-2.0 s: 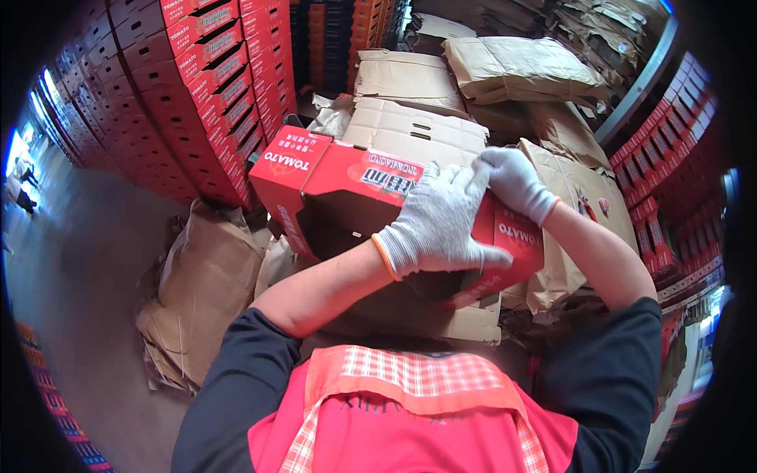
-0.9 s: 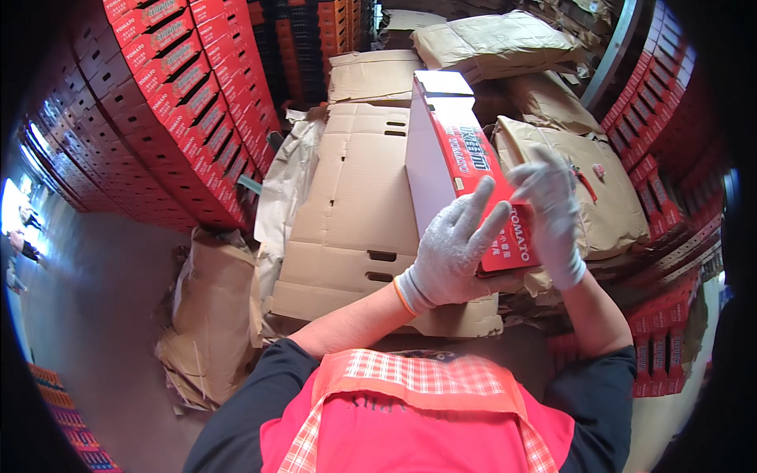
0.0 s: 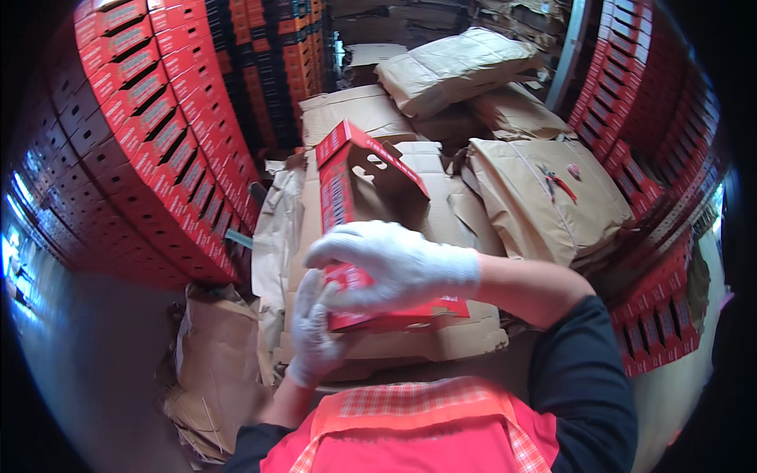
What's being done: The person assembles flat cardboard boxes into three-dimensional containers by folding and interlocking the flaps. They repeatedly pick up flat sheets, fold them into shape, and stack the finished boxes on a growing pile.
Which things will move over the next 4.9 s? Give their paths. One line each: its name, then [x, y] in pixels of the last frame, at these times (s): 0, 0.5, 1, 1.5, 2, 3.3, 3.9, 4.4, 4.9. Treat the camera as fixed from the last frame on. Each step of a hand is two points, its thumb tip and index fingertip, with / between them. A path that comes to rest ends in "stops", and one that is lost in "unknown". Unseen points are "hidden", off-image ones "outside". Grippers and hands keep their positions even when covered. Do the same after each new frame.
red cardboard tomato box: [381, 231] [415, 244] [523, 425] [517, 371] hidden hidden hidden hidden hidden
red cardboard tomato box: [396, 242] [396, 242] [406, 249] [395, 245] [390, 246] [383, 289] [387, 244] [336, 254] [340, 243]
left hand: [360, 329]/[329, 289] [285, 311]/[259, 291] [298, 292]/[280, 274] [294, 258]/[273, 249] [279, 261]/[287, 260] [351, 392]/[353, 385] [326, 300]/[320, 286] [408, 344]/[410, 320] [427, 262]/[393, 207]
right hand: [343, 307]/[321, 258] [428, 343]/[430, 300] [496, 432]/[526, 422] [472, 287]/[483, 275] [475, 252]/[472, 252] [465, 377]/[449, 375] [459, 252]/[450, 238] [375, 201]/[374, 169] [443, 181]/[453, 178]

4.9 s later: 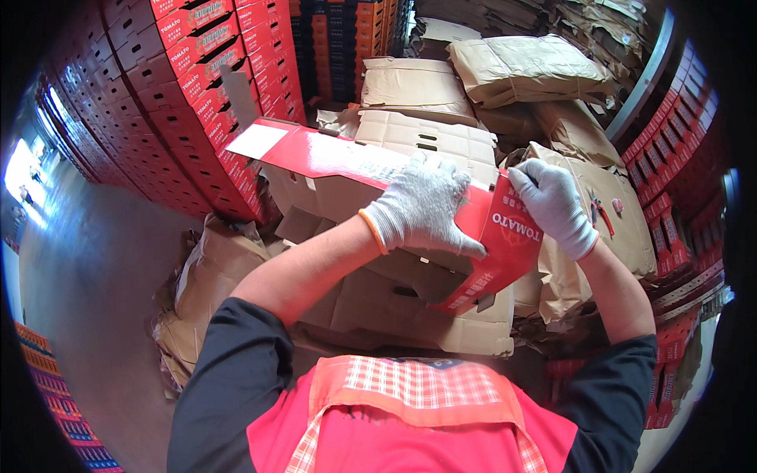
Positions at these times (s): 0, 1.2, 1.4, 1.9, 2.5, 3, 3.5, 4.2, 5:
red cardboard tomato box: [384, 207] [408, 205] [479, 198] [459, 180] [457, 186] [449, 187] [418, 250] [423, 272] [460, 211]
left hand: [474, 252]/[452, 186] [418, 328]/[422, 242] [481, 344]/[514, 259] [519, 305]/[475, 209] [513, 309]/[493, 232] [483, 309]/[447, 230] [311, 256]/[330, 227] [347, 369]/[370, 347] [379, 272]/[389, 263]
right hand: [509, 175]/[517, 175] [454, 264]/[459, 266] [536, 213]/[527, 210] [491, 247]/[503, 232] [467, 236]/[442, 228] [422, 152]/[424, 148] [495, 266]/[482, 254] [481, 364]/[467, 344] [526, 216]/[514, 189]

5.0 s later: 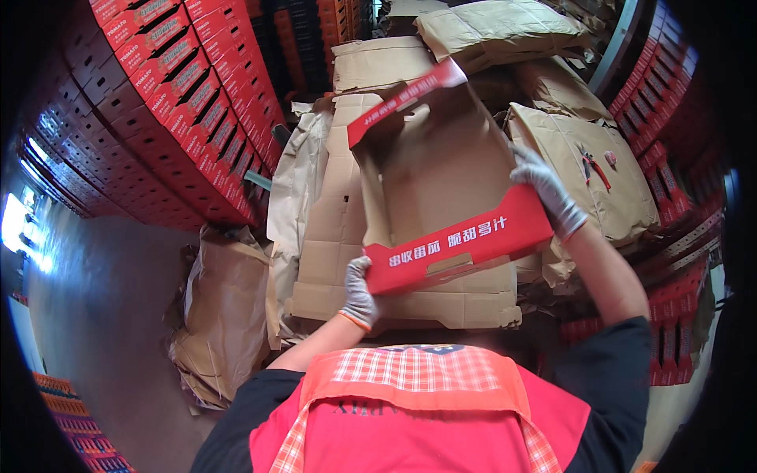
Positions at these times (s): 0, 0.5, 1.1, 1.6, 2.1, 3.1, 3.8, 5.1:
red cardboard tomato box: [444, 183] [382, 204] [394, 205] [387, 206] [408, 196] [487, 177] [388, 215] [495, 384]
left hand: [371, 257]/[381, 247] [452, 282]/[443, 209] [479, 247]/[444, 179] [400, 165]/[402, 125] [396, 316]/[402, 230] [516, 286]/[501, 211] [299, 289]/[295, 262] [461, 388]/[469, 386]
right hand: [513, 179]/[497, 152] [444, 127]/[453, 108] [478, 149]/[495, 153] [422, 208]/[405, 150] [469, 235]/[469, 237] [421, 202]/[417, 184] [400, 300]/[403, 268] [481, 403]/[498, 397]

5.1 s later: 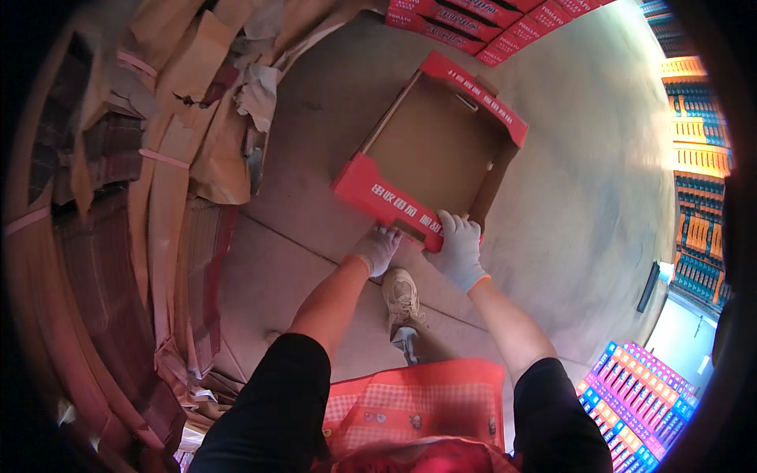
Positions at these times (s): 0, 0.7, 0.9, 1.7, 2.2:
left hand: [387, 250]/[396, 229] [413, 324]/[422, 304] [396, 415]/[396, 385] [95, 406]/[97, 398] [75, 376]/[71, 384]
right hand: [428, 252]/[439, 215] [428, 233]/[431, 201] [379, 307]/[380, 283] [32, 286]/[20, 223] [60, 364]/[28, 324]

